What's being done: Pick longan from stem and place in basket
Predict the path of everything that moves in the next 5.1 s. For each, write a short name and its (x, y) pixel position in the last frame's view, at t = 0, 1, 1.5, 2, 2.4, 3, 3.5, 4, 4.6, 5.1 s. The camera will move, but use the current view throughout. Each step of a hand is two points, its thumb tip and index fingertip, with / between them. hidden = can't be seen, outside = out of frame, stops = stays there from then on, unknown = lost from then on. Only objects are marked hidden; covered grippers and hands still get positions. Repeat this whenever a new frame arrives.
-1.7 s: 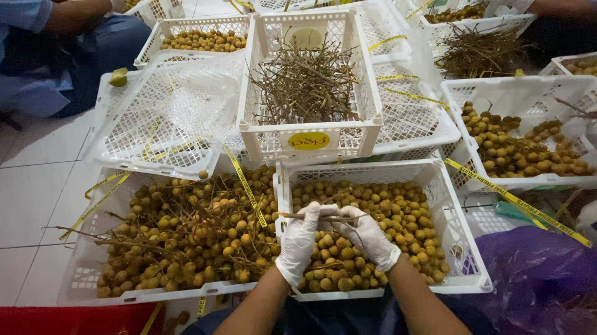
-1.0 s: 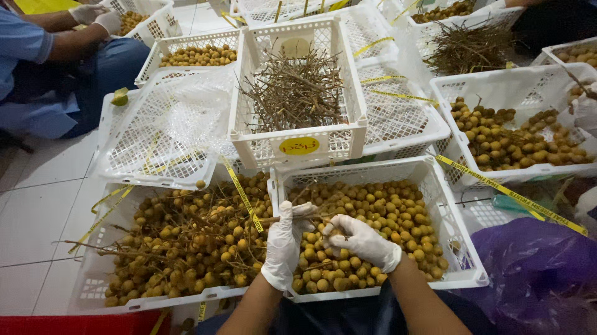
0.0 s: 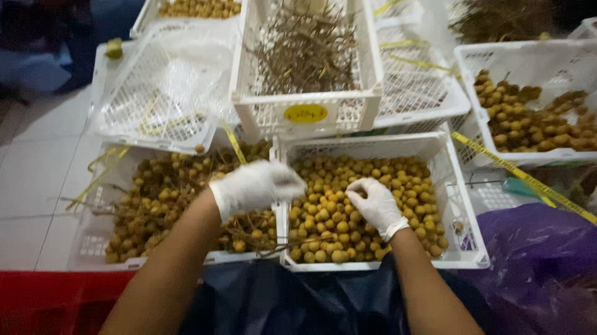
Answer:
longan branch with sparse fruit: hidden (240, 192) (287, 213) (344, 196) (321, 190) (301, 189) (302, 190) (307, 190) (304, 187) (298, 183)
left hand: (302, 190)/(299, 190) (217, 131)/(236, 182) (294, 183)/(291, 213) (362, 209)/(355, 184) (334, 195)/(329, 187) (318, 178)/(311, 176) (316, 180)/(309, 175) (320, 180)/(311, 178) (316, 177)/(308, 177) (303, 165)/(297, 170)
right hand: (349, 194)/(349, 189) (349, 185)/(346, 178) (373, 171)/(363, 172) (358, 196)/(370, 177) (405, 185)/(380, 176) (342, 214)/(331, 185) (340, 204)/(331, 187) (352, 189)/(353, 184) (348, 206)/(339, 199) (380, 180)/(365, 174)

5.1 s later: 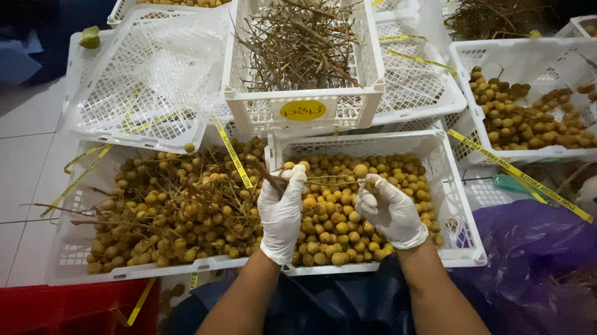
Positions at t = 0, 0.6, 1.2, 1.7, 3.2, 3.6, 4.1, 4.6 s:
longan branch with sparse fruit: (297, 184) (297, 186) (335, 196) (334, 199) (309, 195) (298, 199) (295, 202) (292, 202)
left hand: (303, 165)/(296, 171) (310, 167)/(304, 171) (349, 199)/(345, 192) (342, 193)/(340, 191) (321, 174)/(318, 167) (301, 174)/(310, 180) (286, 172)/(292, 177) (277, 165)/(279, 185)
right hand: (381, 181)/(366, 175) (382, 183)/(373, 165) (355, 195)/(352, 172) (355, 194)/(347, 179) (343, 216)/(330, 191) (327, 220)/(316, 211) (352, 201)/(350, 180) (333, 204)/(332, 191)

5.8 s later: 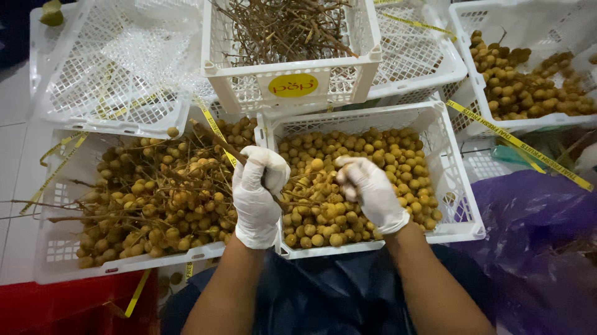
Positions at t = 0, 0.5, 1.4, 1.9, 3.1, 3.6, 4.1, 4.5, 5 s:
longan branch with sparse fruit: (285, 188) (273, 188) (279, 192) (283, 191) (307, 194) (281, 189) (278, 183) (272, 176) (283, 183)
left hand: (272, 148)/(268, 171) (249, 150)/(252, 166) (245, 148)/(244, 158) (249, 148)/(249, 154) (294, 161)/(290, 175) (251, 146)/(248, 153) (243, 142)/(243, 154) (239, 147)/(243, 151) (268, 149)/(274, 152)
right hand: (343, 168)/(338, 161) (339, 185)/(332, 155) (323, 193)/(311, 163) (327, 180)/(323, 170) (383, 150)/(365, 150) (327, 219)/(308, 179) (320, 210)/(312, 197) (394, 148)/(385, 136) (325, 189)/(326, 177)

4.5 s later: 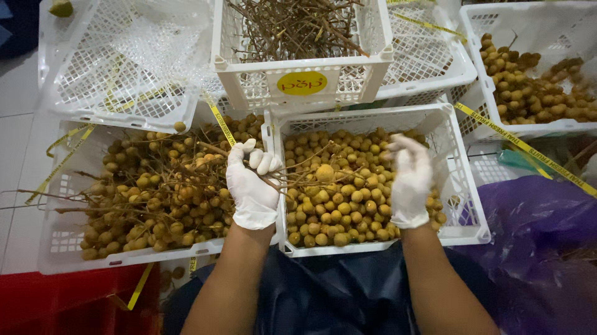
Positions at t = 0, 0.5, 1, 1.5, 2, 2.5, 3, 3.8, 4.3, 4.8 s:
longan branch with sparse fruit: (280, 175) (291, 182) (206, 232) outside outside outside hidden hidden hidden hidden
longan branch with dense fruit cluster: hidden hidden hidden (197, 176) (197, 176) (197, 176) (179, 161) (83, 158) (15, 154) outside
left hand: (247, 145)/(250, 149) (276, 148)/(282, 151) (193, 154)/(200, 174) outside outside/(123, 323) outside/(149, 321) (152, 133)/(155, 147) (20, 115)/(16, 105) unknown
right hand: (402, 151)/(393, 138) (333, 190)/(333, 177) (399, 149)/(388, 142) (379, 154)/(375, 153) (372, 158)/(367, 159) (364, 154)/(360, 154) (371, 147)/(367, 144) (365, 150)/(360, 147) (359, 155)/(354, 151) (350, 161)/(346, 157)

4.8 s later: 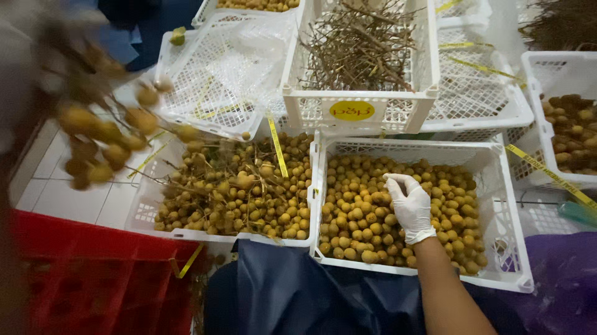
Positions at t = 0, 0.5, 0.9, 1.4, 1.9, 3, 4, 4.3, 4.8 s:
longan branch with dense fruit cluster: (98, 116) (138, 117) (143, 131) (154, 141) (174, 126) (96, 100) (338, 192) (344, 184) (351, 194)
small longan sprig: hidden hidden hidden (232, 148) (229, 181) (232, 149) hidden hidden hidden
left hand: (74, 6)/(93, 9) (119, 31)/(140, 26) (98, 25)/(104, 22) (83, 61)/(88, 63) (113, 71)/(118, 75) (3, 41)/(2, 43) (344, 172)/(345, 169) (341, 158)/(343, 165) (352, 169)/(355, 169)
right hand: (391, 181)/(388, 176) (387, 185)/(385, 182) (256, 197)/(257, 163) (239, 148)/(241, 158) (228, 183)/(236, 188) (246, 156)/(249, 165) (381, 199)/(368, 190) (393, 202)/(395, 197) (350, 217)/(355, 204)

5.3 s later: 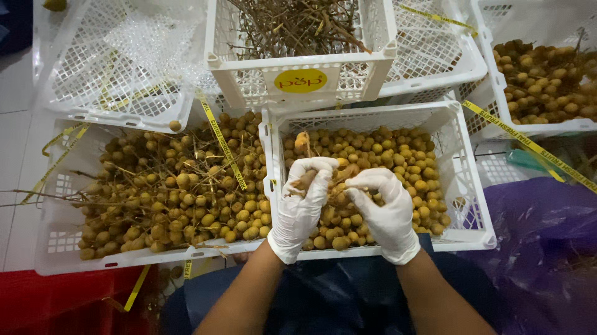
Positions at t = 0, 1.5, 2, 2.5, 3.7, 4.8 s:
longan branch with dense fruit cluster: (319, 181) (331, 196) (321, 187) (321, 186) (317, 181) (312, 180)
left hand: (331, 170)/(329, 168) (332, 185)/(344, 178) (332, 185)/(340, 181) (332, 189)/(337, 188) (317, 165)/(324, 180) (317, 168)/(332, 171)
right hand: (344, 190)/(347, 183) (342, 197)/(338, 168) (343, 205)/(335, 184) (379, 177)/(368, 171) (428, 166)/(407, 137) (327, 210)/(326, 193)

